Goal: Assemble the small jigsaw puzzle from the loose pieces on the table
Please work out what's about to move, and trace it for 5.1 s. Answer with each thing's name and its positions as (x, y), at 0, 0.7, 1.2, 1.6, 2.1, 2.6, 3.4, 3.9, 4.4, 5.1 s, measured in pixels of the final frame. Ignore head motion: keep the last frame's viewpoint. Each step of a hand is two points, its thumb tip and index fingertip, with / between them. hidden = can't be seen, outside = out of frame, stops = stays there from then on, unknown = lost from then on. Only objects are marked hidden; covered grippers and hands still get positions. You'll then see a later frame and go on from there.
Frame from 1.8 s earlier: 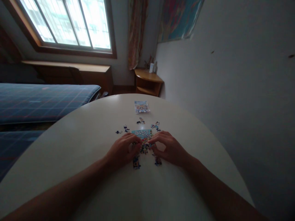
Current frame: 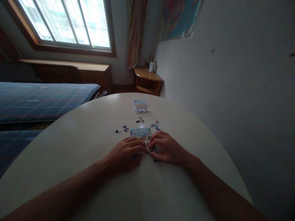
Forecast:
left hand: (141, 154)/(149, 154) (137, 149)/(143, 151) (137, 149)/(142, 151) (136, 146)/(140, 148) (136, 145)/(140, 147) (136, 146)/(140, 147) (140, 149)/(147, 145) (142, 155)/(151, 149) stops
right hand: (151, 154)/(150, 150) (151, 154)/(150, 151) (151, 153)/(151, 150) (151, 155)/(151, 151) (150, 151)/(150, 147) (149, 149)/(149, 146) (150, 147)/(149, 146) (151, 144)/(149, 143) (151, 146)/(148, 143) (150, 146)/(147, 143)

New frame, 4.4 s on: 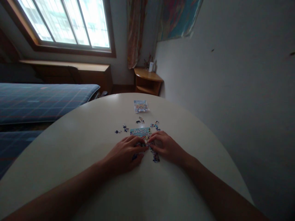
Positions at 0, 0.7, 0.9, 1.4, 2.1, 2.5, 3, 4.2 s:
blue and white jigsaw piece: (152, 125) (152, 125) (152, 125) (152, 125) (152, 125) (154, 126) (159, 135) (158, 135)
left hand: (141, 155)/(150, 150) (142, 153)/(149, 150) (142, 153)/(148, 151) (140, 150)/(144, 151) (135, 142)/(137, 134) (135, 142)/(136, 135) (135, 142)/(137, 135) (138, 143)/(139, 135)
right hand: (151, 146)/(148, 143) (150, 146)/(147, 143) (150, 146)/(148, 144) (151, 145)/(149, 141) (153, 138)/(152, 127) (154, 136)/(153, 127) (160, 135)/(158, 134) (159, 135)/(158, 134)

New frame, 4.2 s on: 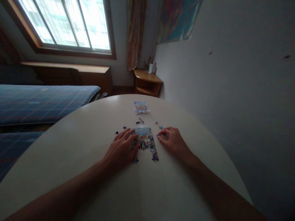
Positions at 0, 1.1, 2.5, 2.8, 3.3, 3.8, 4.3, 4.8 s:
blue and white jigsaw piece: (158, 136) (158, 136) (147, 142) (145, 142) (145, 143) (145, 146) stops
left hand: (138, 144)/(139, 136) (138, 147)/(142, 136) (142, 149)/(146, 140) (143, 149)/(147, 146) (144, 150)/(145, 148) (144, 149)/(145, 145) (142, 147)/(143, 148) (141, 148)/(142, 148)
right hand: (159, 136)/(158, 135) (159, 138)/(157, 136) (148, 145)/(146, 138) (147, 149)/(144, 139) (148, 149)/(146, 137) (146, 149)/(146, 145) (147, 148)/(146, 147) (146, 149)/(146, 147)

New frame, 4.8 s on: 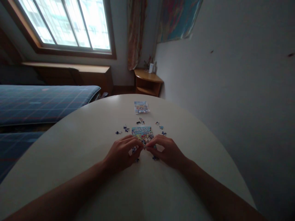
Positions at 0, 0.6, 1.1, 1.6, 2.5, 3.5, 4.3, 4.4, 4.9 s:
left hand: (141, 148)/(143, 148) (140, 146)/(141, 147) (137, 144)/(138, 144) (136, 144)/(137, 143) (139, 144)/(140, 146) (142, 148)/(143, 150) (141, 148)/(143, 151) (141, 147)/(142, 149) (141, 147)/(142, 144)
right hand: (147, 149)/(147, 147) (148, 148)/(148, 147) (150, 143)/(148, 141) (149, 146)/(146, 136) (146, 149)/(144, 145) (147, 150)/(147, 150) stops

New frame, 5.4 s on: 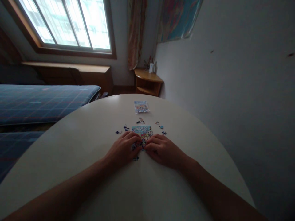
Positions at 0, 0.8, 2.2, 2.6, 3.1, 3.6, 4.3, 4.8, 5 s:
pale pink patterned jigsaw piece: (141, 119) (141, 119) (141, 118) (141, 118) (141, 117) (142, 117) (142, 136) stops
left hand: (140, 147)/(142, 143) (141, 147)/(142, 144) (140, 145)/(142, 144) (140, 145)/(142, 144) (140, 146)/(142, 144) (140, 145)/(142, 144) (140, 140)/(140, 137) stops
right hand: (147, 151)/(145, 151) (147, 154)/(143, 151) (140, 119)/(143, 119) (141, 119)/(143, 118) (142, 120)/(142, 117) (144, 119)/(142, 117) (144, 138)/(144, 136) (144, 139)/(143, 133) (143, 140)/(142, 134)

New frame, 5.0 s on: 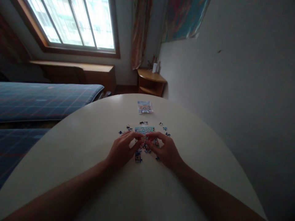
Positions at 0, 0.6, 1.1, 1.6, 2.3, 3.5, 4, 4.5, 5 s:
left hand: (141, 140)/(142, 138) (141, 140)/(142, 138) (141, 140)/(141, 138) (141, 141)/(142, 139) (141, 140)/(142, 139) (142, 139)/(143, 140) (143, 140)/(143, 141) (144, 146)/(147, 143) (144, 149)/(147, 147)
right hand: (147, 142)/(146, 135) (147, 142)/(147, 137) (147, 142)/(146, 137) (145, 143)/(144, 137) (146, 141)/(146, 138) (147, 142)/(146, 138) (146, 143)/(145, 138) (152, 137)/(151, 134) (151, 140)/(150, 136)

